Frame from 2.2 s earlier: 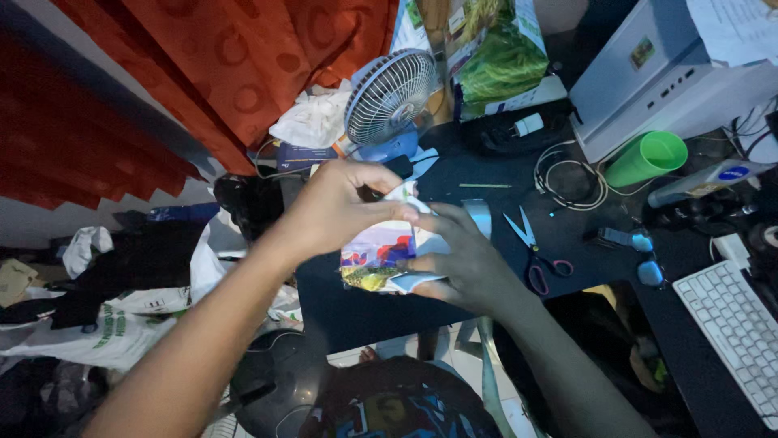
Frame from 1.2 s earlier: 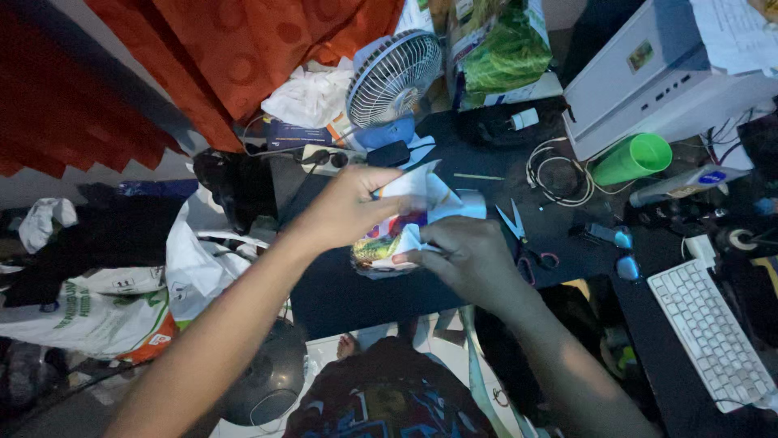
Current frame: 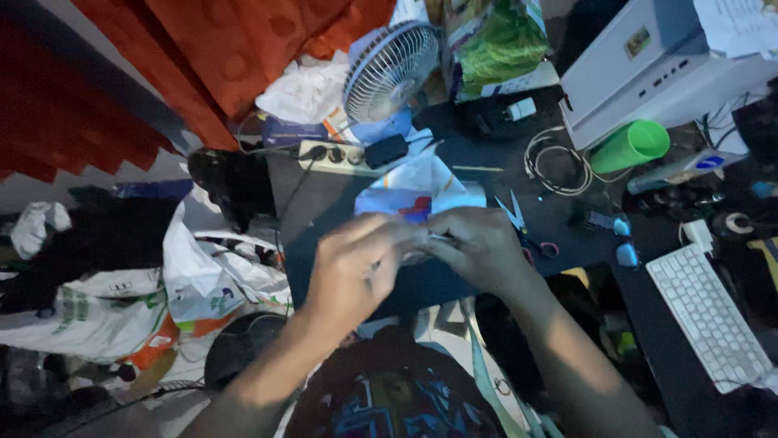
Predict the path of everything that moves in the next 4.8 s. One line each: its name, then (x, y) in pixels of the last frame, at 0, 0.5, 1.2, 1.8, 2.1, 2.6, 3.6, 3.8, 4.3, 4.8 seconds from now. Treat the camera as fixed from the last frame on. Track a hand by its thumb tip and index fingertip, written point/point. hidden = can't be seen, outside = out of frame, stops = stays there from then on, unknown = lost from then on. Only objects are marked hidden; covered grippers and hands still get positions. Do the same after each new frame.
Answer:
roll of clear tape: (473, 196) (473, 196) (473, 196) (473, 196) (473, 200) (561, 233) (569, 282) (572, 277) (568, 271) (548, 258)
left hand: (395, 245)/(417, 231) (400, 252)/(421, 241) (430, 277)/(418, 214) (458, 350)/(452, 326) (486, 383)/(497, 355) (578, 287)/(554, 218) (545, 254)/(532, 244) (561, 266)/(554, 249) (562, 260)/(545, 223) (540, 240)/(538, 227)
right hand: (419, 247)/(427, 232) (426, 257)/(424, 242) (429, 284)/(457, 209) (461, 225)/(511, 202) (450, 213)/(482, 199) (534, 281)/(574, 243) (523, 298)/(571, 246) (528, 296)/(555, 247) (522, 284)/(548, 259) (530, 263)/(550, 239)

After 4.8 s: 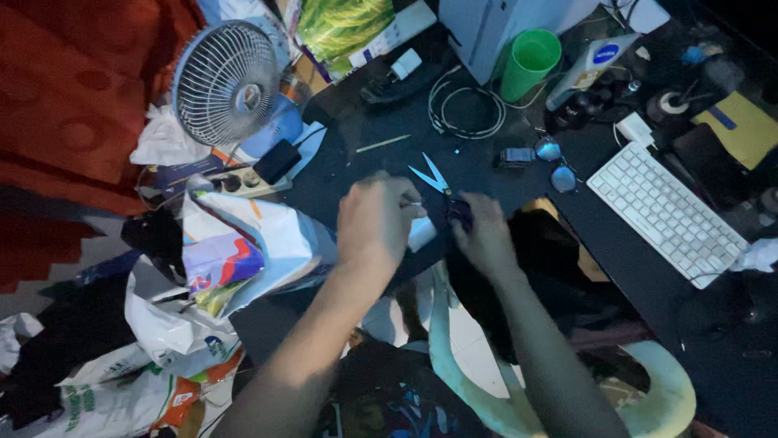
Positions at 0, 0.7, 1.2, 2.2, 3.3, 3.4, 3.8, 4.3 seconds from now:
roll of clear tape: (421, 232) (421, 220) (421, 204) (421, 208) (390, 218) (390, 218) (356, 226) (81, 277)
scissors with black and pink handles: (446, 193) (464, 198) (495, 208) (452, 191) (447, 198) (442, 198) (398, 197) (398, 197)
piece of clear tape: hidden hidden hidden hidden (368, 282) (364, 299) (326, 323) (191, 299)
left hand: (420, 212)/(414, 200) (429, 199)/(429, 197) (433, 183)/(435, 181) (432, 177)/(432, 181) (335, 293)/(342, 276) (330, 310)/(337, 292) (293, 341)/(287, 321) (184, 318)/(161, 306)
right hand: (448, 227)/(458, 197) (479, 215)/(481, 199) (508, 241)/(503, 202) (471, 210)/(464, 183) (455, 221)/(470, 199) (456, 220)/(456, 197) (438, 223)/(415, 208) (385, 241)/(387, 210)

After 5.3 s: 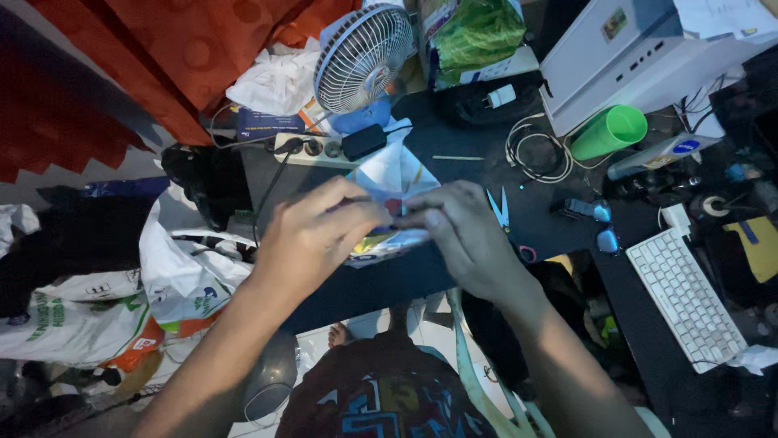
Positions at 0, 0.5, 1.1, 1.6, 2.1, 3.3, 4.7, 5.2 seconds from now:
parcel wrapped in printed white paper: (389, 204) (389, 202) (397, 199) (401, 203) (398, 202) (406, 194) (387, 197) (387, 197)
roll of clear tape: hidden hidden hidden hidden hidden (479, 251) (479, 251) (496, 243)
piece of clear tape: (393, 219) (397, 205) (402, 198) (407, 200) (408, 199) hidden hidden hidden
left hand: (373, 223)/(382, 215) (376, 225)/(392, 214) (390, 227)/(399, 213) (391, 238)/(400, 220) (400, 244)/(408, 223) (395, 252)/(412, 212) (382, 258)/(361, 219) (485, 275)/(494, 265)
right hand: (423, 219)/(409, 202) (410, 204)/(406, 189) (415, 199)/(413, 192) (414, 206)/(417, 191) (414, 204)/(421, 191) (427, 202)/(444, 177) (535, 253)/(535, 239) (521, 281)/(524, 269)

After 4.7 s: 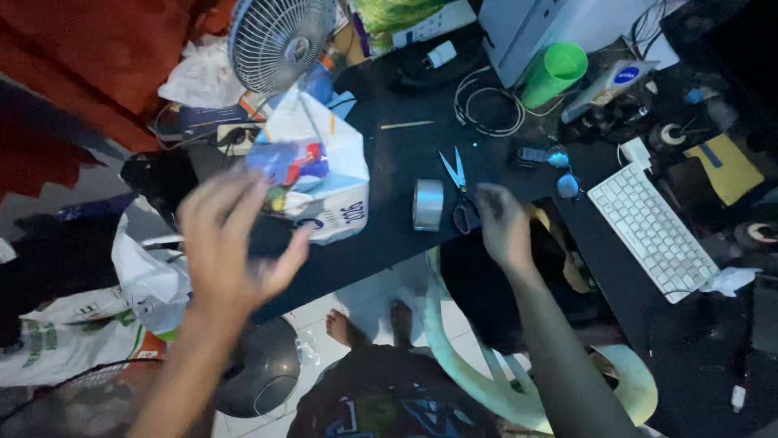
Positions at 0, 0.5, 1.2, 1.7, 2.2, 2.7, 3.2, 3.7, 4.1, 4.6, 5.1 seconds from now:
scissors with black and pink handles: (463, 191) (463, 191) (463, 191) (463, 191) (467, 191) (512, 204) (473, 195) (467, 198) (463, 196) (465, 197) (481, 170)
left hand: (301, 227)/(260, 189) (437, 232)/(443, 220) (440, 200)/(439, 195) (438, 197)/(436, 187) (437, 195)/(437, 185) (436, 194)/(435, 190) (436, 194)/(437, 193) (436, 193)/(436, 192) (436, 195)/(434, 191) (448, 182)/(444, 179) (470, 184)/(468, 176)
right hand: (481, 201)/(479, 188) (476, 233)/(477, 220) (426, 226)/(447, 198) (442, 223)/(458, 194) (478, 212)/(485, 202) (529, 230)/(524, 198) (491, 217)/(483, 188) (488, 221)/(477, 193) (482, 217)/(472, 192) (484, 216)/(474, 192) (483, 197)/(492, 171)

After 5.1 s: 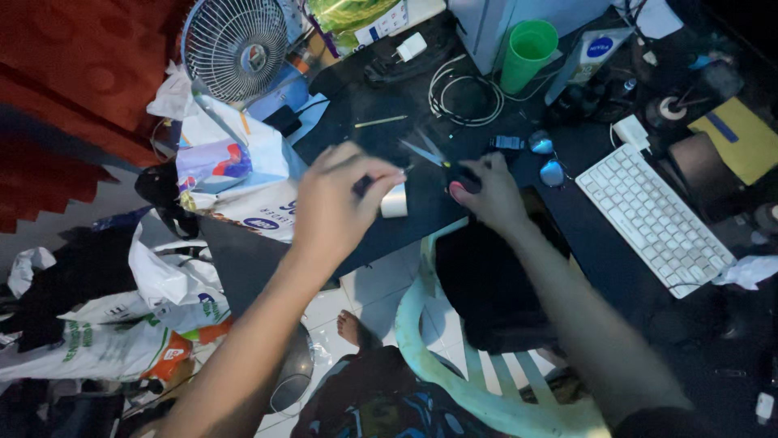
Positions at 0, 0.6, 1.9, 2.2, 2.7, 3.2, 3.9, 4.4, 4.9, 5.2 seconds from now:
parcel wrapped in printed white paper: (241, 173) (241, 173) (241, 173) (241, 173) (241, 173) (260, 200) (258, 196) (253, 197) (240, 200) (244, 196)
scissors with black and pink handles: (446, 164) (436, 175) hidden (458, 183) stops
piece of clear tape: (405, 172) (244, 271) (137, 268) (163, 237) (162, 225) (199, 185) (203, 215) hidden hidden hidden
left hand: (394, 182)/(390, 174) (238, 291)/(217, 278) (123, 288)/(113, 272) (137, 266)/(137, 251) (153, 260)/(155, 230) (213, 265)/(197, 228) (212, 238)/(204, 225) (213, 231)/(200, 197) (176, 246)/(160, 211) (192, 234)/(185, 221)
right hand: (452, 192)/(461, 164) (422, 200)/(418, 171) (215, 272)/(187, 227) (197, 231)/(187, 219) (176, 227)/(179, 212) (216, 179)/(214, 167) (230, 214)/(199, 204) (242, 239)/(188, 234) (258, 240)/(195, 244) (265, 230)/(209, 244)

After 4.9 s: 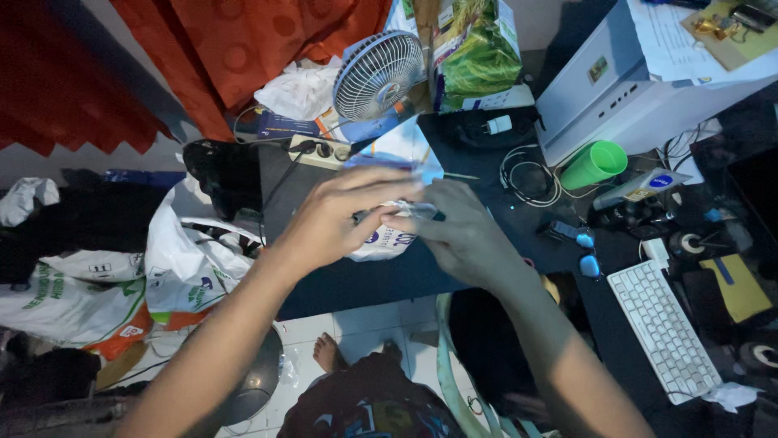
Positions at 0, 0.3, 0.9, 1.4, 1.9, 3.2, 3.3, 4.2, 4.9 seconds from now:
parcel wrapped in printed white paper: (391, 197) (392, 195) (396, 199) (397, 198) (402, 195) (408, 191) stops
roll of clear tape: hidden hidden hidden hidden hidden (515, 230) (522, 235) (521, 253) (519, 248)
left hand: (385, 215)/(413, 185) (393, 211)/(397, 199) (407, 222)/(395, 200) (404, 206)/(398, 194) (402, 208)/(400, 194) (518, 247)/(505, 201) (526, 240)/(506, 195) (524, 225)/(514, 218) (518, 229)/(511, 220)
right hand: (422, 234)/(389, 219) (425, 228)/(392, 223) (417, 228)/(400, 220) (427, 217)/(437, 200) (420, 212)/(421, 196) (485, 246)/(509, 231) (494, 255)/(521, 237) (486, 276)/(512, 260) (517, 267)/(533, 260)

